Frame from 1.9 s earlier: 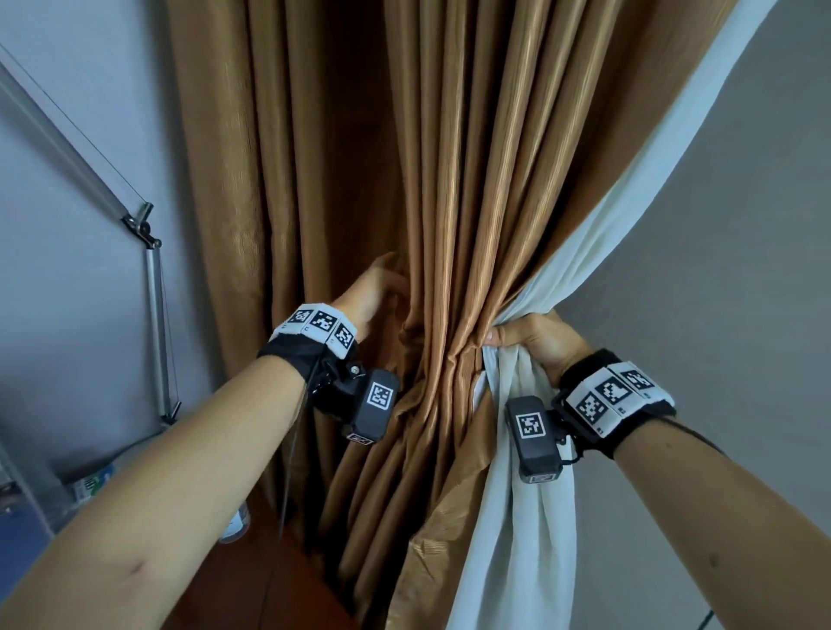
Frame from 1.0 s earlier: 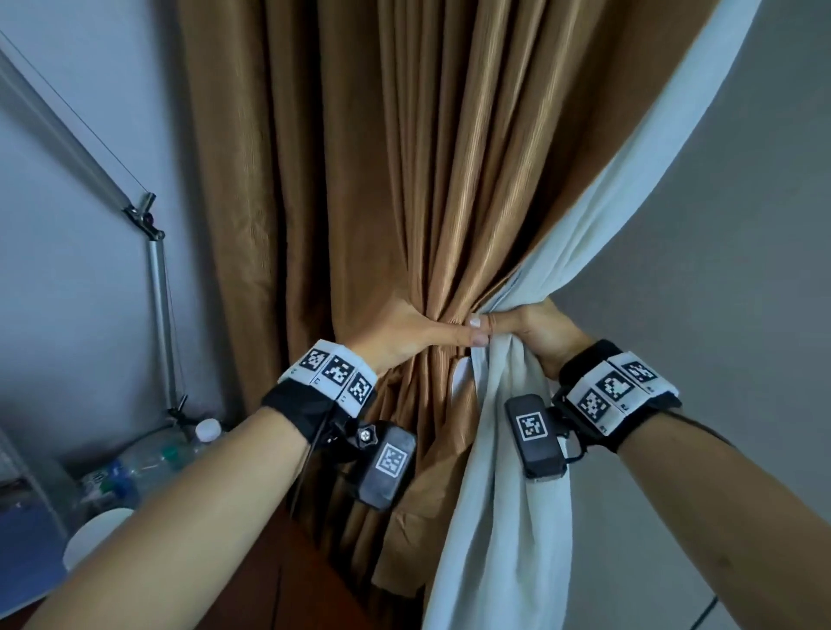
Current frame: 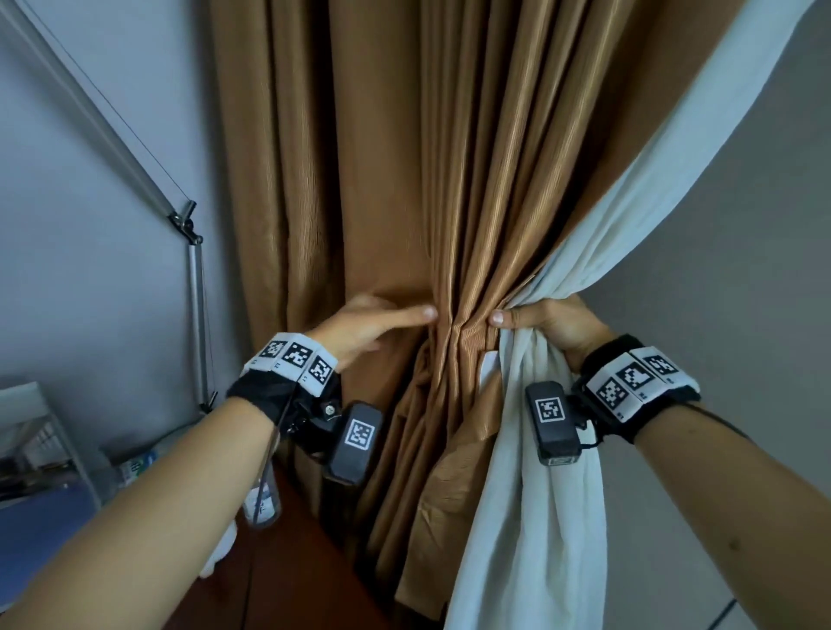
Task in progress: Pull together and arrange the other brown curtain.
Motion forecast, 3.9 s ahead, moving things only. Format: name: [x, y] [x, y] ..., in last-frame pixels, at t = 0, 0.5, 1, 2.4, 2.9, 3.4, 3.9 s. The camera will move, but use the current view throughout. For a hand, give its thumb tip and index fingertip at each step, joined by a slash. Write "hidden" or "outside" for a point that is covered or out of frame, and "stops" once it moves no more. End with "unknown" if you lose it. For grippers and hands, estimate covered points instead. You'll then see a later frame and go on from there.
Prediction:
left hand: [449, 313]/[410, 302] [467, 291]/[454, 267] [503, 335]/[494, 307] [407, 294]/[410, 267] [402, 268]/[417, 269] [491, 314]/[482, 284] [494, 298]/[454, 278]
right hand: [488, 320]/[490, 295] [477, 326]/[478, 295] [473, 327]/[486, 305] [486, 318]/[506, 306] [478, 326]/[496, 315] [463, 317]/[468, 296] [475, 323]/[479, 308]

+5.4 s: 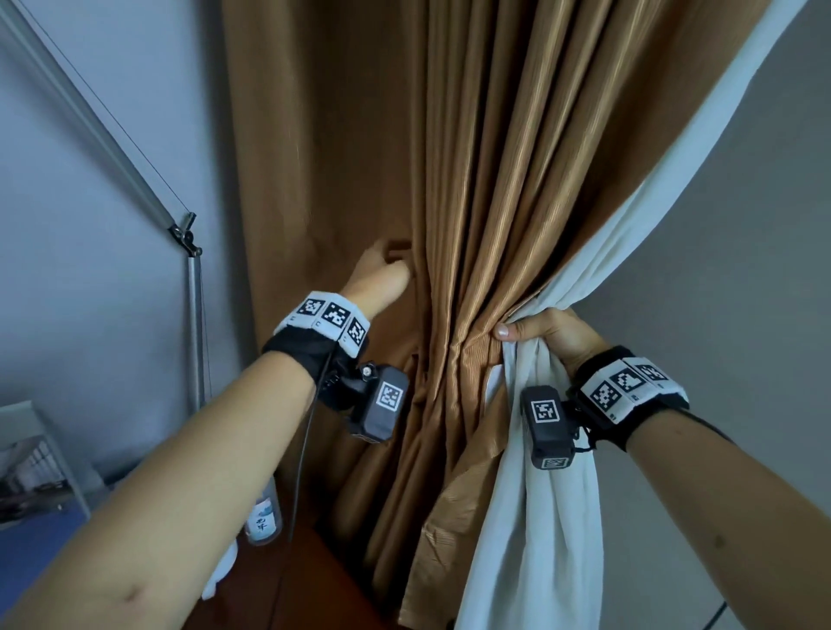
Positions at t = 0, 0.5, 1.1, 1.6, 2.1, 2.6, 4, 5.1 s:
left hand: [416, 256]/[416, 245] [427, 250]/[458, 271] [438, 264]/[462, 279] [413, 280]/[449, 292] [379, 211]/[410, 249] [493, 331]/[459, 287] [380, 180]/[387, 226] [401, 237]/[414, 272]
right hand: [490, 337]/[496, 326] [496, 336]/[490, 328] [481, 325]/[483, 315] [488, 340]/[481, 321] [486, 342]/[484, 328] [473, 329]/[474, 321] [491, 339]/[480, 314] [487, 330]/[492, 323]

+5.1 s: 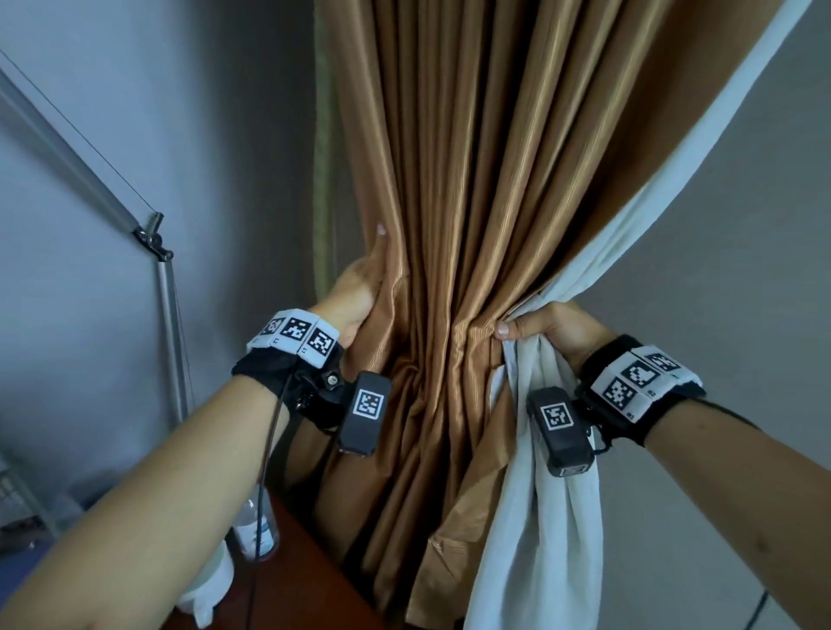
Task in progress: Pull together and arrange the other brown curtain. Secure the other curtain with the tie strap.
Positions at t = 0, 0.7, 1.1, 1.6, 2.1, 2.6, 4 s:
brown curtain with white sheer layer: [461, 309] [458, 301] [471, 290] [478, 283] [470, 269] [478, 270] [444, 272]
brown fabric tie strap: [464, 513] [464, 513] [464, 513] [464, 513] [464, 513] [483, 559] [563, 377]
left hand: [394, 235]/[410, 272] [447, 292]/[428, 271] [498, 314]/[483, 279] [543, 297]/[471, 260] [511, 266]/[438, 257] [512, 278]/[454, 278] [488, 281]/[414, 258]
right hand: [492, 333]/[499, 327] [477, 324]/[473, 303] [472, 328]/[473, 303] [463, 350]/[454, 325] [510, 320]/[548, 282] [448, 388]/[497, 369] [580, 347]/[563, 338]

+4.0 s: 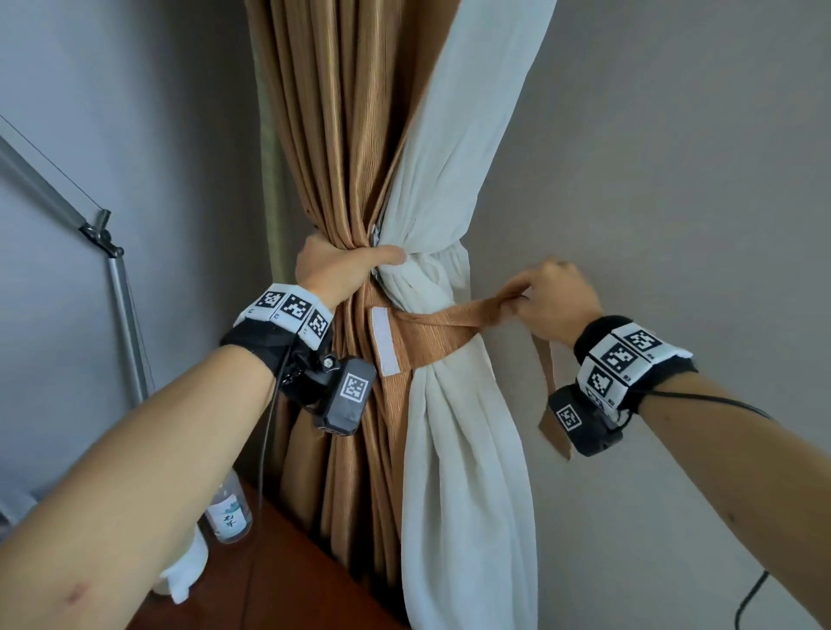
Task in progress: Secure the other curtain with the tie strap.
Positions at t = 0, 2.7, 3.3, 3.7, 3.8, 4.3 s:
brown curtain with white sheer layer: [379, 244] [373, 247] [377, 280] [369, 287] [370, 287] [381, 295]
brown fabric tie strap: [474, 318] [417, 328] [407, 329] [399, 339] [401, 322] [405, 327]
left hand: [413, 247]/[354, 236] [401, 260]/[389, 233] [392, 296]/[366, 276] [378, 339]/[343, 305] [384, 333]/[343, 312] [382, 325]/[337, 322]
right hand: [504, 304]/[490, 299] [437, 282]/[416, 292] [371, 307]/[376, 275] [370, 310]/[374, 279] [374, 340]/[376, 297] [362, 345]/[406, 290]

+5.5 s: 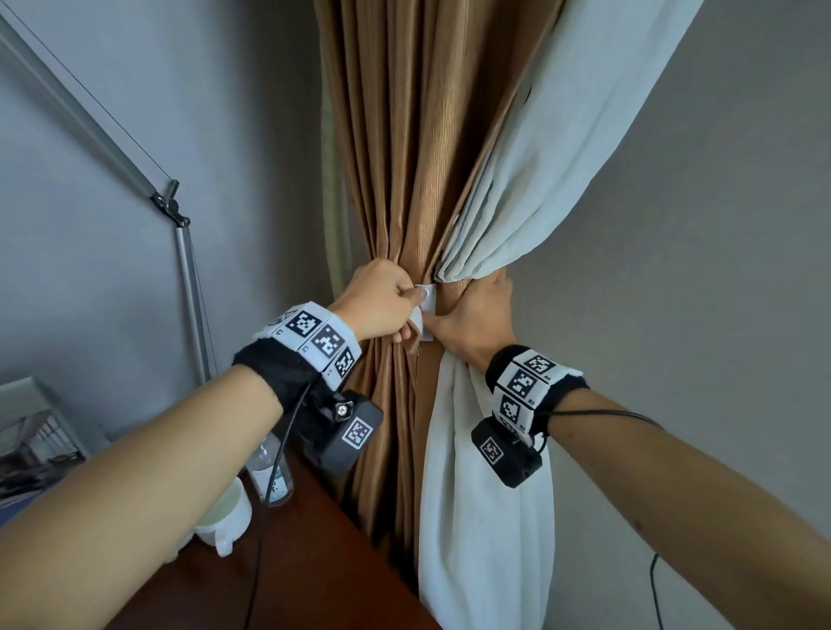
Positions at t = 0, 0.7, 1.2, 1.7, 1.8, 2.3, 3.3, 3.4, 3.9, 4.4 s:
brown curtain with white sheer layer: [428, 264] [430, 255] [433, 252] [427, 257] [428, 257] [425, 253] [425, 247] [424, 247] [428, 247] [432, 256]
brown fabric tie strap: [445, 301] [449, 297] [451, 296] [446, 296] [448, 296] [447, 289] [448, 282] [448, 280] [439, 287] [443, 286]
left hand: [423, 288]/[416, 315] [424, 303]/[416, 286] [423, 309]/[420, 303] [426, 312]/[419, 306] [427, 309]/[423, 305] [437, 289]/[426, 287] [433, 278]/[423, 274] [433, 277]/[422, 273] [422, 269]/[421, 260] [444, 297]/[387, 253]
right hand: [413, 301]/[474, 257] [409, 333]/[471, 257] [415, 325]/[476, 254] [411, 315]/[471, 251] [416, 315]/[471, 252] [416, 309]/[468, 249] [413, 307]/[426, 330] [414, 309]/[430, 331] [423, 306]/[463, 322] [417, 306]/[441, 288]

